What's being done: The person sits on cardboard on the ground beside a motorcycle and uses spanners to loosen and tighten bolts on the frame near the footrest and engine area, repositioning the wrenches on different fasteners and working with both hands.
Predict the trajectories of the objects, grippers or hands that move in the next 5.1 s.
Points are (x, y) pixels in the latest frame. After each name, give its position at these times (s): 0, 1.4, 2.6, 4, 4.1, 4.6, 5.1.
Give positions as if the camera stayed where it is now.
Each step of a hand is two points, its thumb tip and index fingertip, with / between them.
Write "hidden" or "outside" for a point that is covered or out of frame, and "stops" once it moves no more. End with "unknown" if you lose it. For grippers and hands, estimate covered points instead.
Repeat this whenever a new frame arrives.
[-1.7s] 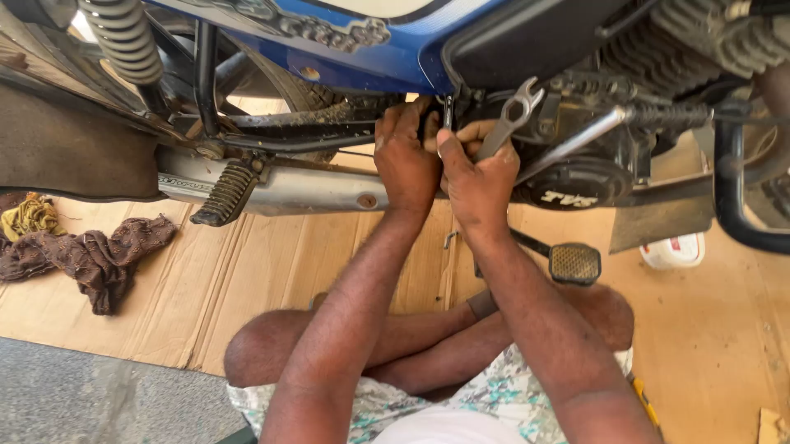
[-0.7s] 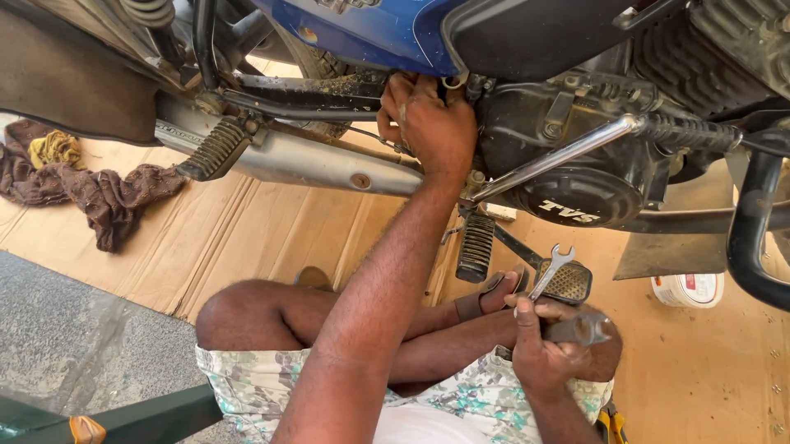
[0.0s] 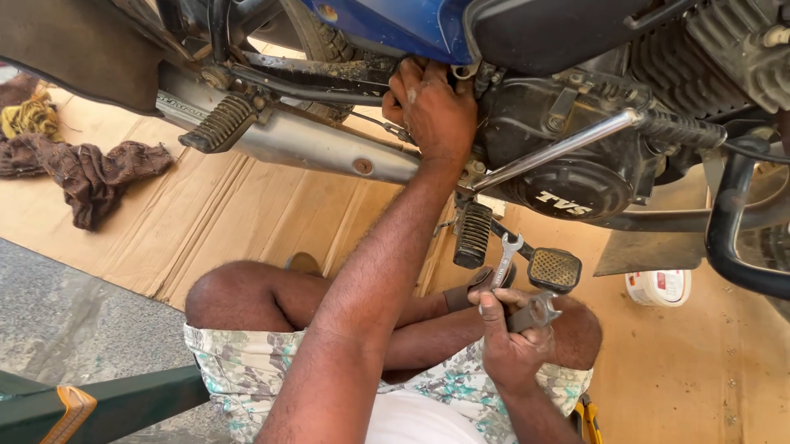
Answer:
small silver open-ended spanner: (502, 269) (432, 113) (360, 198) (371, 208) stops
dark flat spanner with hex hole: (523, 318) (467, 136) (431, 100) (441, 91) (440, 89) (434, 86) (385, 44)
left hand: (467, 74)/(443, 61) (439, 105)/(430, 117) (372, 174)/(365, 201) (385, 187)/(370, 212) stops
right hand: (488, 299)/(498, 295) (438, 141)/(437, 150) (438, 85)/(433, 82) (445, 73)/(431, 84) (447, 69)/(432, 82) (440, 78)/(430, 73) (401, 34)/(393, 32)

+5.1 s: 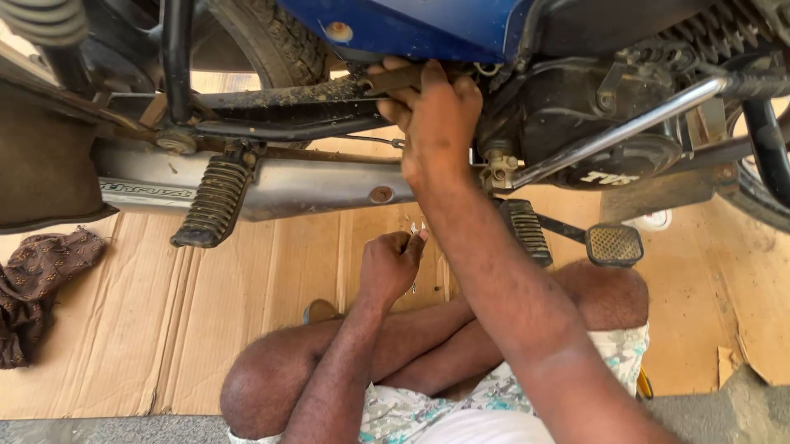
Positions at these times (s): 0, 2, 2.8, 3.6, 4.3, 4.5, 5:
small silver open-ended spanner: (413, 257) hidden hidden hidden (704, 315) stops
dark flat spanner with hex hole: (413, 79) hidden hidden (539, 127) (486, 93) (406, 86) (537, 153)
left hand: (425, 229)/(408, 258) (503, 65)/(485, 59) (511, 83)/(503, 68) (502, 74)/(488, 63) (471, 96)/(451, 75) (482, 89)/(464, 64) (485, 123)/(474, 80)

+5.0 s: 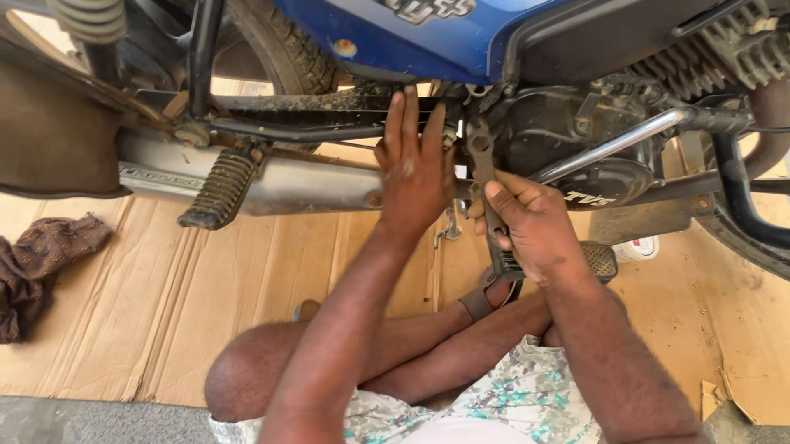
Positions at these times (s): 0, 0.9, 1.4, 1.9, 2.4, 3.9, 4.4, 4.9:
dark flat spanner with hex hole: (488, 180) (483, 138) (410, 116) (478, 167) (480, 145) (433, 97) (396, 195) (369, 196)
left hand: (446, 149)/(434, 109) (386, 198)/(392, 179) (387, 198)/(390, 181) (387, 197)/(393, 178) (388, 196)/(394, 176) (389, 194)/(395, 174) (413, 199)/(414, 189) (382, 187)/(391, 192)
right hand: (491, 183)/(476, 183) (491, 132)/(475, 136) (408, 101)/(397, 107) (477, 167)/(465, 177) (478, 129)/(462, 144) (425, 86)/(418, 103) (413, 224)/(413, 202) (492, 116)/(523, 86)

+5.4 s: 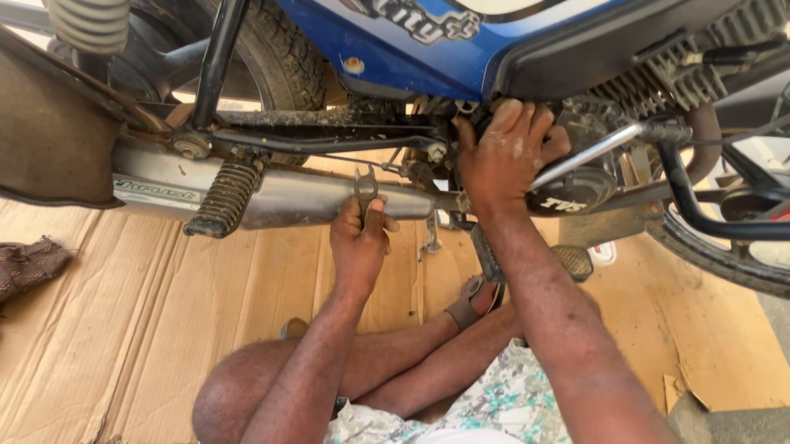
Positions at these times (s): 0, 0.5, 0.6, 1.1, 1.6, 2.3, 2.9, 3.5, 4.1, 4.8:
left hand: (377, 202)/(386, 205) (378, 201)/(385, 206) (378, 201)/(385, 205) (382, 201)/(387, 210) (388, 199)/(389, 213) (391, 203)/(394, 213) (390, 207)/(393, 216) (390, 213)/(393, 218) (389, 214)/(392, 218) (388, 213)/(389, 224)
right hand: (461, 125)/(503, 115) (529, 121)/(538, 117) (536, 114)/(543, 112) (553, 116)/(624, 80) (524, 104)/(642, 75) (453, 127)/(465, 113) (459, 117)/(464, 110) (457, 111)/(461, 99) (453, 115)/(464, 103) (455, 113)/(458, 102)

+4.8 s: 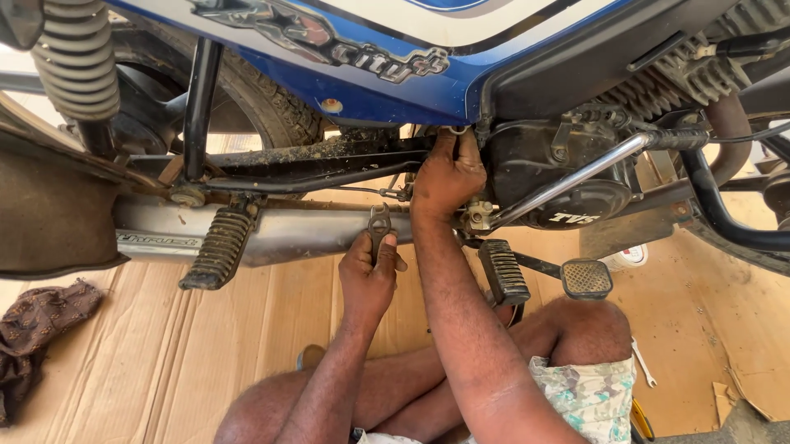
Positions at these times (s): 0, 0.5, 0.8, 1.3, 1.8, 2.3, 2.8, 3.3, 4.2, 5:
dark flat spanner with hex hole: (381, 242) (404, 246) (444, 220) (484, 192) (488, 189) (478, 182) (414, 155) (429, 171) (486, 194) (435, 198)
left hand: (392, 235)/(395, 246) (400, 222)/(413, 215) (435, 222)/(438, 206) (423, 230)/(432, 217) (425, 231)/(435, 220) (429, 233)/(437, 222) (423, 253)/(431, 257) (424, 250)/(440, 242) (426, 250)/(442, 236) (427, 254)/(435, 252)
right hand: (451, 122)/(454, 110) (429, 226)/(440, 202) (448, 238)/(441, 238) (491, 203)/(480, 201) (496, 199)/(482, 201) (482, 187)/(472, 194) (406, 147)/(404, 163) (420, 174)/(427, 194) (488, 192)/(471, 194) (433, 199)/(428, 208)

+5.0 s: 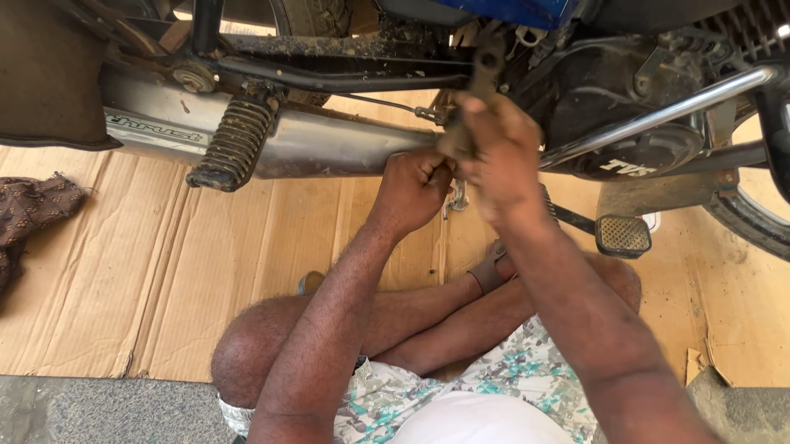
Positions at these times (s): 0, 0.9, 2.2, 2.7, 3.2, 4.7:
dark flat spanner with hex hole: (473, 99) (484, 75) (505, 83) (437, 42) (539, 183) (463, 256)
left hand: (445, 168)/(454, 168) (436, 166)/(458, 159) (423, 147)/(446, 136) (419, 157)/(424, 161) (447, 134)/(457, 115) (513, 49)/(493, 39)
right hand: (470, 98)/(461, 110) (485, 59)/(475, 83) (515, 81)/(491, 78) (433, 26)/(438, 58) (519, 213)/(523, 187) (484, 268)/(480, 261)

